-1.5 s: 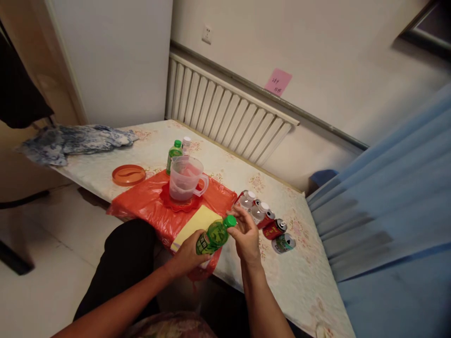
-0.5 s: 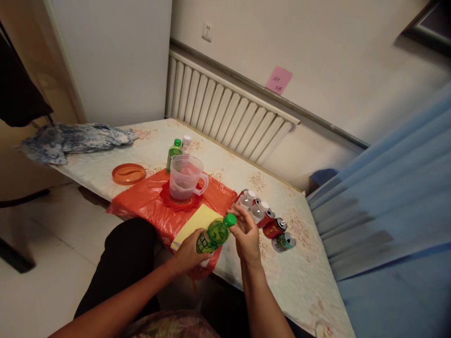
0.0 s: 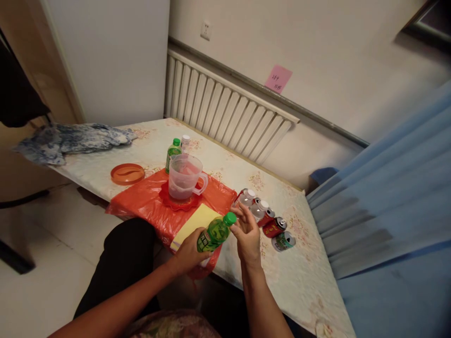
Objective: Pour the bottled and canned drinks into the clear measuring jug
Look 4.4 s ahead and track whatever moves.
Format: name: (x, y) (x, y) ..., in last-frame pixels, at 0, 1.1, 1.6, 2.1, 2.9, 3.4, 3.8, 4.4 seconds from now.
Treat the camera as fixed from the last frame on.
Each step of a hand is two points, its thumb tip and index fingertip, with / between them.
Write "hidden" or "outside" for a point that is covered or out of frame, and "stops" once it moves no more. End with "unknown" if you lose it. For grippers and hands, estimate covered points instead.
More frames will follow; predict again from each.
green plastic drink bottle: (215, 234) (260, 233) (270, 226) stops
left hand: (209, 252)/(209, 233) (212, 229)/(211, 226) (207, 226)/(206, 227) stops
right hand: (230, 224)/(240, 206) (253, 237)/(260, 232) (264, 229)/(270, 224) (262, 230)/(268, 224) (259, 235)/(266, 231) stops

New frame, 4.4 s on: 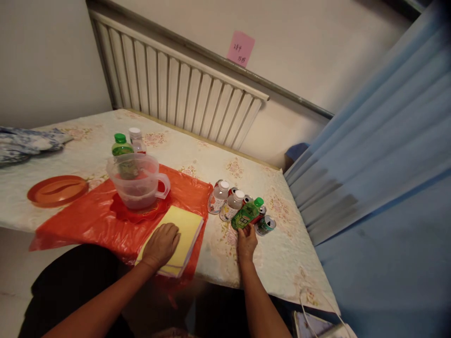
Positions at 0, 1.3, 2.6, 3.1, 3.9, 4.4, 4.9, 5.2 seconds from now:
green plastic drink bottle: (124, 155) hidden (119, 157) (101, 160) (122, 230) (139, 246) (148, 240) (140, 243)
green bottle cap: (120, 137) hidden (120, 142) (97, 140) (130, 206) (147, 227) (173, 212) (185, 224)
left hand: (179, 233)/(178, 234) (177, 235)/(177, 238) (132, 168)/(116, 159) (117, 171)/(104, 166) (134, 244)/(128, 227) (150, 254)/(151, 233) (152, 253)/(145, 232) (148, 257)/(141, 238)
right hand: (241, 228)/(246, 222) (235, 240)/(234, 238) (196, 233)/(192, 232) (196, 233)/(191, 232) (198, 228)/(195, 226) (155, 230)/(148, 216) (174, 215)/(174, 207) (187, 215)/(188, 216)

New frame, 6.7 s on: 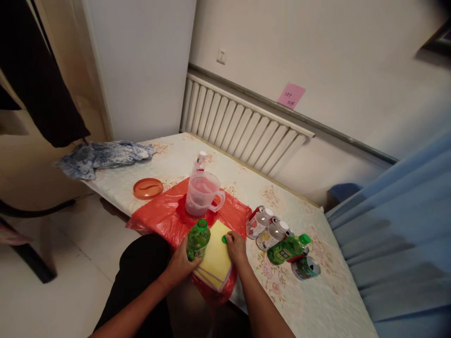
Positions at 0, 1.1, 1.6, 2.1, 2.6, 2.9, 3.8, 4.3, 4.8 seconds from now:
green plastic drink bottle: (198, 240) (169, 225) (191, 188) (201, 194) stops
clear measuring jug: (202, 193) (204, 189) (227, 180) stops
left hand: (198, 255)/(194, 236) (177, 238)/(168, 226) (194, 201)/(187, 193) (197, 205)/(198, 194) (196, 209)/(198, 200) stops
right hand: (227, 235)/(224, 237) (222, 187)/(224, 196) (246, 174)/(249, 183) (244, 169)/(250, 177) (239, 165)/(248, 171) (237, 162)/(243, 166) (231, 164)/(236, 166) (229, 162)/(234, 164) (228, 162)/(233, 164)

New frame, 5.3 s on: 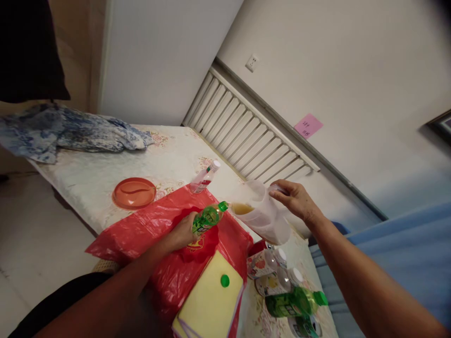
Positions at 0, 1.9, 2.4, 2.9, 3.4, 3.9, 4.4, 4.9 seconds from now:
green plastic drink bottle: (209, 218) (208, 218) (209, 218) (209, 218) (208, 217) (208, 218) (208, 216) (194, 198)
clear measuring jug: (262, 212) (265, 211) (265, 210) (264, 210) (264, 210) (261, 210) (252, 219) (227, 216)
left hand: (195, 237)/(202, 220) (195, 237)/(202, 221) (195, 237)/(201, 222) (195, 237)/(202, 221) (195, 237)/(202, 221) (196, 238)/(201, 222) (197, 235)/(201, 218) (195, 217)/(189, 201)
right hand: (269, 192)/(270, 194) (272, 191)/(273, 192) (272, 191)/(273, 192) (271, 190)/(273, 192) (271, 190)/(272, 192) (269, 192)/(270, 193) (276, 199)/(279, 206) (265, 205)/(265, 219)

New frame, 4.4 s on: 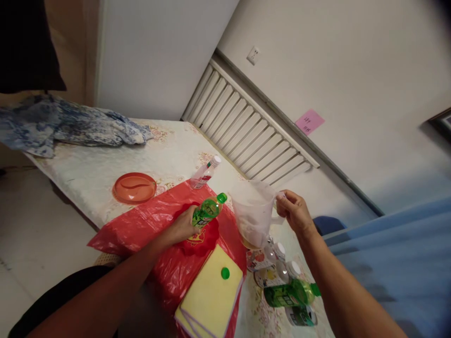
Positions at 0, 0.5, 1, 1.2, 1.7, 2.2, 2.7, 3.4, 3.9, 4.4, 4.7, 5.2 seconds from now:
green plastic drink bottle: (208, 211) (194, 193) (184, 196) (190, 214) (229, 254) (239, 261) stops
green bottle cap: (225, 273) (225, 273) (225, 273) (225, 273) (248, 263) (277, 250) (268, 248) (268, 250) stops
clear measuring jug: (253, 213) (228, 211) (215, 211) stops
left hand: (197, 229)/(201, 213) (196, 212)/(190, 196) (189, 218)/(180, 201) (195, 237)/(188, 218) (221, 275)/(224, 250) (230, 279)/(234, 257) stops
right hand: (277, 194)/(279, 202) (266, 200)/(265, 214) (245, 215)/(234, 222) (247, 228)/(241, 231) (229, 277)/(225, 271) (279, 254)/(283, 252) (272, 253)/(276, 250) (266, 253)/(273, 249) (271, 255)/(272, 245) (267, 254)/(271, 248) (268, 255)/(271, 244) (268, 255)/(274, 241)

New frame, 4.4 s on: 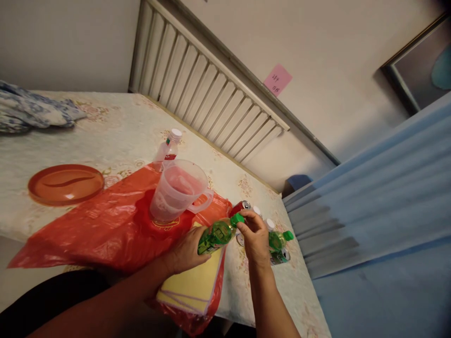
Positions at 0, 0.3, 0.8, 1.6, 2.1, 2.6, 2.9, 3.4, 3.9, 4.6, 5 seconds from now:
green plastic drink bottle: (218, 236) (218, 235) (218, 234) (218, 235) (219, 234) (220, 232) (226, 236) (276, 263) (282, 262) (281, 258) (281, 257)
green bottle cap: (240, 219) (239, 218) (238, 219) (239, 219) (238, 219) (240, 217) (251, 223) (305, 256) (306, 255) (303, 252) (303, 250)
left hand: (206, 254)/(211, 233) (206, 253)/(211, 233) (207, 252)/(211, 233) (207, 253)/(211, 234) (208, 253)/(211, 233) (208, 250)/(210, 234) (214, 256)/(217, 231) (210, 244)/(212, 230) stops
right hand: (237, 222)/(241, 215) (237, 223)/(241, 211) (238, 223)/(243, 208) (237, 224)/(245, 206) (237, 226)/(246, 209) (207, 248)/(217, 234) (215, 247)/(223, 238) (266, 266)/(272, 265) (275, 262)/(280, 264) (266, 266)/(271, 264) (266, 265)/(272, 263)

